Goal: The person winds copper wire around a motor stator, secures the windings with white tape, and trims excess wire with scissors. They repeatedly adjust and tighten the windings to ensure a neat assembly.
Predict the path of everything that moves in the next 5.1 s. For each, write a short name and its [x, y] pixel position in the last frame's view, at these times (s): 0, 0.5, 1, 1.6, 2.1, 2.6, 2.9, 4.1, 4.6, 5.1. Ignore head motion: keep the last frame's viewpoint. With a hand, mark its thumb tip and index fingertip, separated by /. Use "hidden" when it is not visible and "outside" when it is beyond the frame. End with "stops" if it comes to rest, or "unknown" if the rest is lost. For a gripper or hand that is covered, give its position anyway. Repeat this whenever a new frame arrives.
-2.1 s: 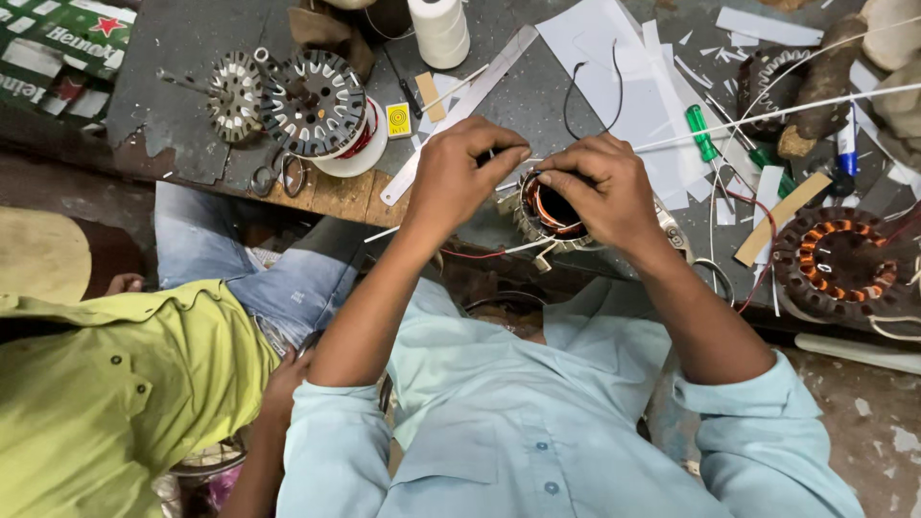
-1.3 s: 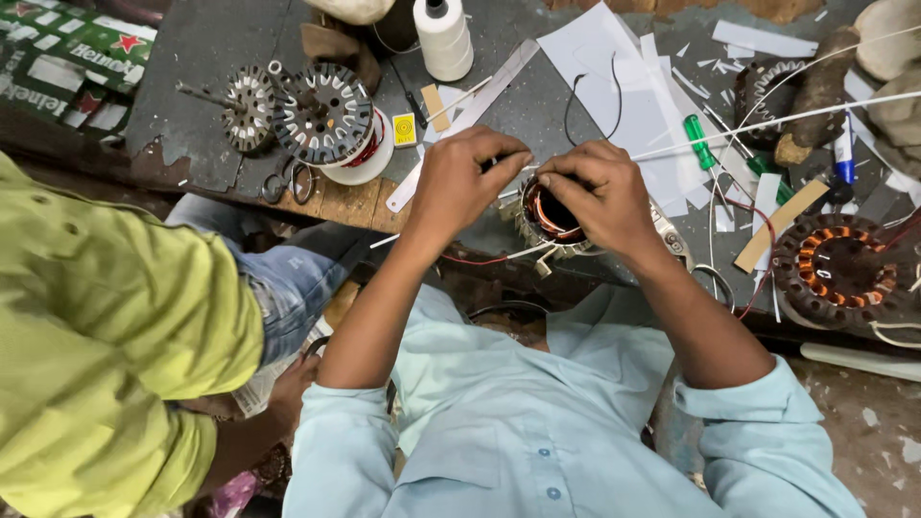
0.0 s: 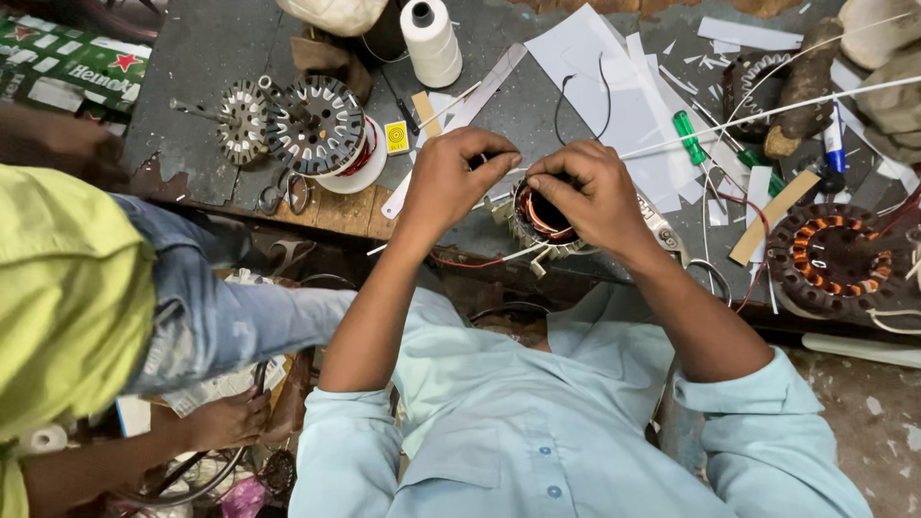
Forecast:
copper-wound motor stator with sleeved lead wires: [551, 213] [550, 212] [549, 210] [547, 207] [551, 205] [550, 205] [550, 203] [536, 198] [539, 201] [541, 206]
spool of white thread: [430, 43] [430, 43] [430, 43] [430, 43] [430, 43] [430, 43] [428, 28] outside hidden hidden
left hand: [511, 161]/[510, 152] [518, 161]/[516, 152] [513, 177]/[513, 167] [515, 154]/[514, 144] [521, 164]/[522, 155] [516, 172]/[517, 161] [465, 13]/outside outside unknown
right hand: [536, 181]/[539, 175] [540, 178]/[543, 172] [540, 180]/[542, 173] [540, 174]/[539, 165] [543, 174]/[542, 165] [542, 173]/[543, 166] [541, 167]/[541, 161] [530, 157]/[534, 154] [531, 162]/[532, 155] [529, 171]/[530, 164]

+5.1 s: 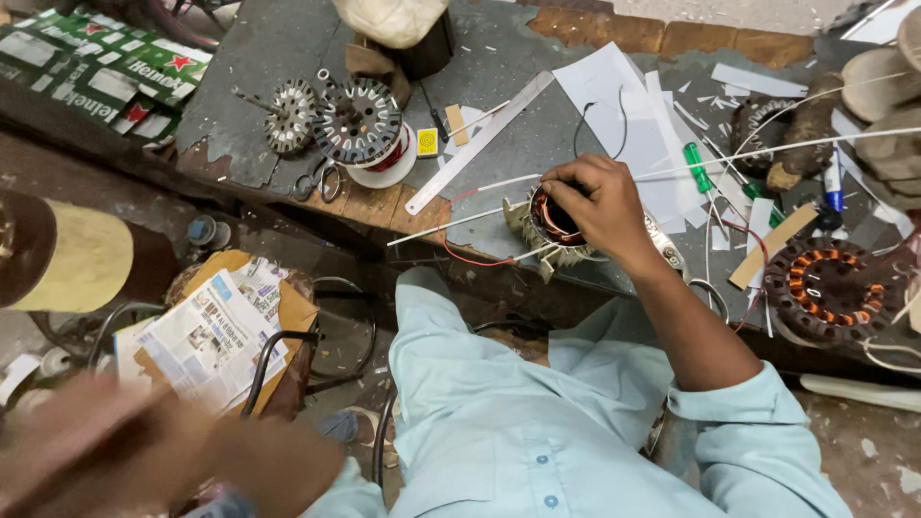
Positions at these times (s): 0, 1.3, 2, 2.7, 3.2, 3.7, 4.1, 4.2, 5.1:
large metal scissors: [669, 255] [568, 318] [544, 253] [686, 245] [700, 212] stops
left hand: [198, 390]/[81, 365] [522, 196]/[525, 187] [528, 196]/[525, 185] [539, 195]/[540, 184] [542, 188]/[541, 178] [548, 185]/[543, 177] [554, 186]/[544, 179] [555, 187]/[544, 182] [563, 195]/[562, 186]
right hand: [549, 185]/[550, 179] [553, 380]/[553, 376] [519, 298]/[514, 324] [678, 290]/[695, 273] [563, 196]/[566, 185] [562, 193]/[564, 185] [563, 194]/[567, 190] [565, 194]/[568, 188] [637, 219]/[646, 199]

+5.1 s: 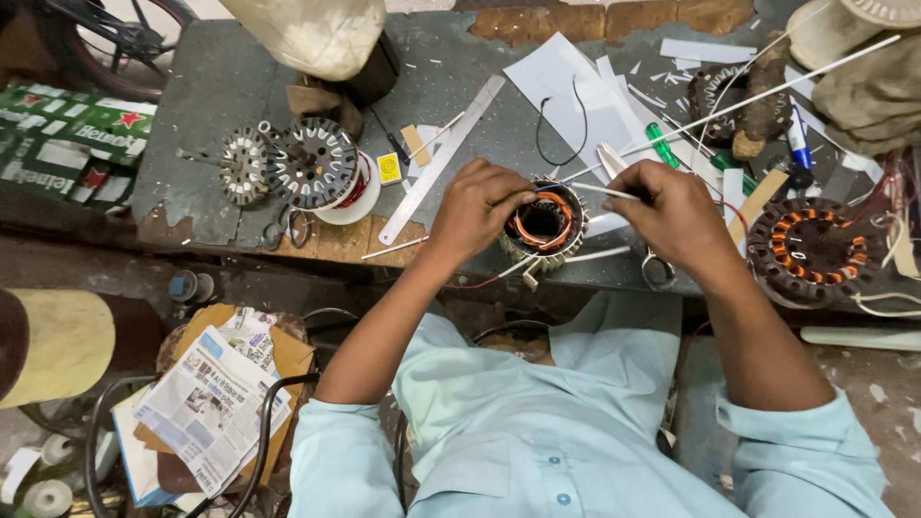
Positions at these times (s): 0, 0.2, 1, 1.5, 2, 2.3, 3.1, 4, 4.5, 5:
copper-wound motor stator with sleeved lead wires: [544, 223] [543, 224] [544, 226] [541, 223] [542, 223] [542, 220] [540, 233] [543, 234] [543, 239] [545, 244]
left hand: [530, 196]/[527, 187] [529, 196]/[528, 185] [532, 205]/[530, 189] [468, 281]/[464, 273] [428, 269]/[431, 263] [542, 292]/[537, 250] [499, 292]/[468, 217] [541, 260]/[551, 239] [537, 272]/[541, 261] [531, 294]/[547, 272]
right hand: [607, 207]/[613, 186] [590, 211]/[590, 191] [572, 202]/[569, 186] [591, 201]/[600, 160] [528, 331]/[537, 301] [541, 290]/[552, 263] [561, 306]/[569, 287] [602, 271]/[605, 259] [585, 331]/[581, 306] [608, 278]/[615, 251]

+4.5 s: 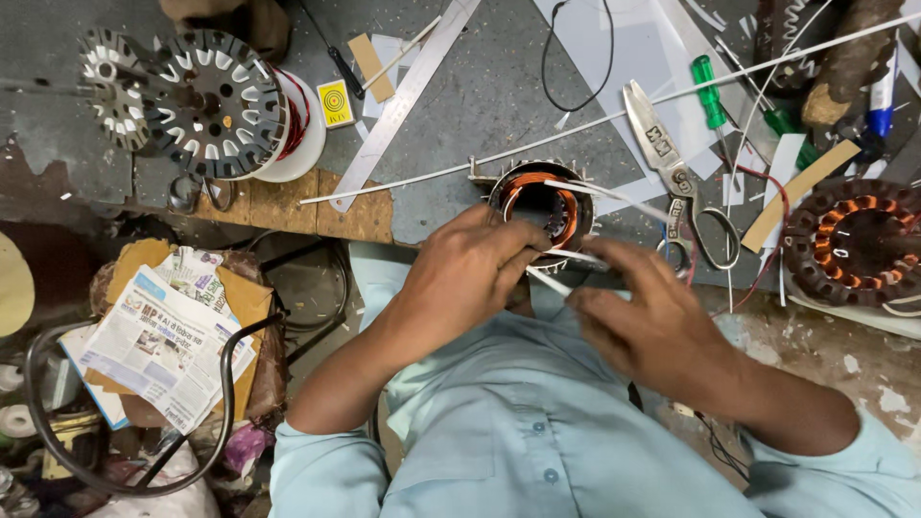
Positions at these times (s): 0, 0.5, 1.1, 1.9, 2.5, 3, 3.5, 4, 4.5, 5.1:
copper-wound motor stator with sleeved lead wires: [541, 210] [542, 213] [553, 232] [543, 217] [531, 191] [539, 196] [539, 204] [536, 207] [542, 209] [545, 189]
left hand: [531, 256]/[538, 242] [521, 279]/[544, 255] [534, 302]/[555, 268] [613, 146]/[623, 132] [531, 154]/[538, 134] [532, 156]/[538, 148] [530, 158]/[532, 148] [521, 163]/[528, 148] [531, 172]/[533, 161] [527, 155]/[535, 142]
right hand: [581, 321]/[581, 296] [614, 259]/[628, 226] [645, 256]/[644, 234] [621, 214]/[626, 197] [602, 149]/[602, 131] [606, 160]/[606, 144] [603, 176]/[602, 160] [602, 180]/[601, 163] [607, 183]/[605, 158] [613, 176]/[608, 158]

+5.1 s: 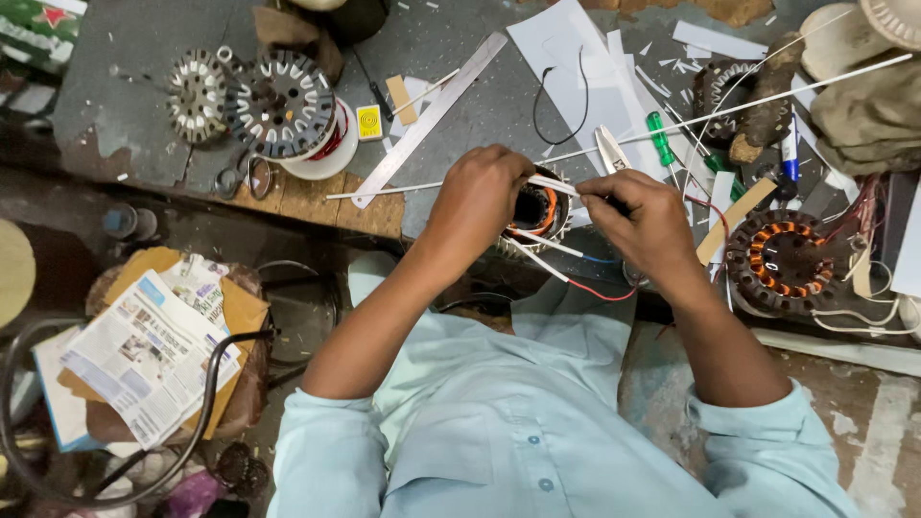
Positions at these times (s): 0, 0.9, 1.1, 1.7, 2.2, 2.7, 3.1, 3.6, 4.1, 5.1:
copper-wound motor stator with sleeved lead wires: [534, 210] [519, 203] [518, 194] [522, 231] [519, 233] [523, 232] stops
large metal scissors: [616, 161] [616, 161] [616, 161] [616, 161] [616, 161] [641, 220] [696, 283] [661, 284] [664, 231] [638, 234]
left hand: [520, 178]/[527, 170] [569, 259]/[560, 246] [568, 226]/[559, 212] [563, 204]/[566, 178] [560, 223]/[564, 213] [565, 218]/[565, 209] stops
right hand: [588, 201]/[584, 187] [585, 206]/[576, 192] [581, 210]/[570, 195] [575, 226]/[567, 210] [622, 225]/[623, 198] [636, 294]/[643, 271] [675, 339]/[690, 312] [732, 345]/[626, 352] [696, 287]/[636, 304] [689, 288]/[583, 292]

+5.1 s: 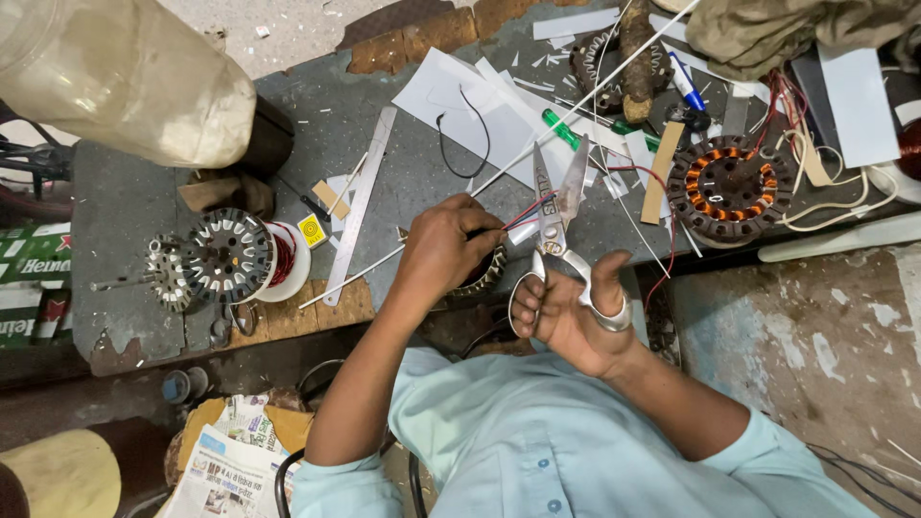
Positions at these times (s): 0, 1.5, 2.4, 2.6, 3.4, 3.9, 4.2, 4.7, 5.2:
copper-wound motor stator with sleeved lead wires: [476, 265] [478, 266] [478, 267] [479, 265] [468, 246] [464, 242] [464, 244] [450, 244] [456, 239]
large metal scissors: [553, 230] [539, 230] [553, 226] [587, 227] [572, 207] stops
left hand: [498, 236]/[497, 224] [499, 234]/[501, 224] [500, 234]/[499, 224] [503, 234]/[501, 226] [458, 300]/[428, 277] [425, 183]/[433, 165] [414, 344]/[411, 331] [465, 374]/[458, 351] [478, 317]/[474, 299]
right hand: [634, 254]/[546, 296] [586, 250]/[530, 287] [609, 253]/[535, 284] [570, 274]/[560, 253] [537, 213]/[496, 202] [508, 304]/[496, 284] [514, 324]/[509, 311] [487, 366]/[462, 343] [495, 313]/[474, 304]

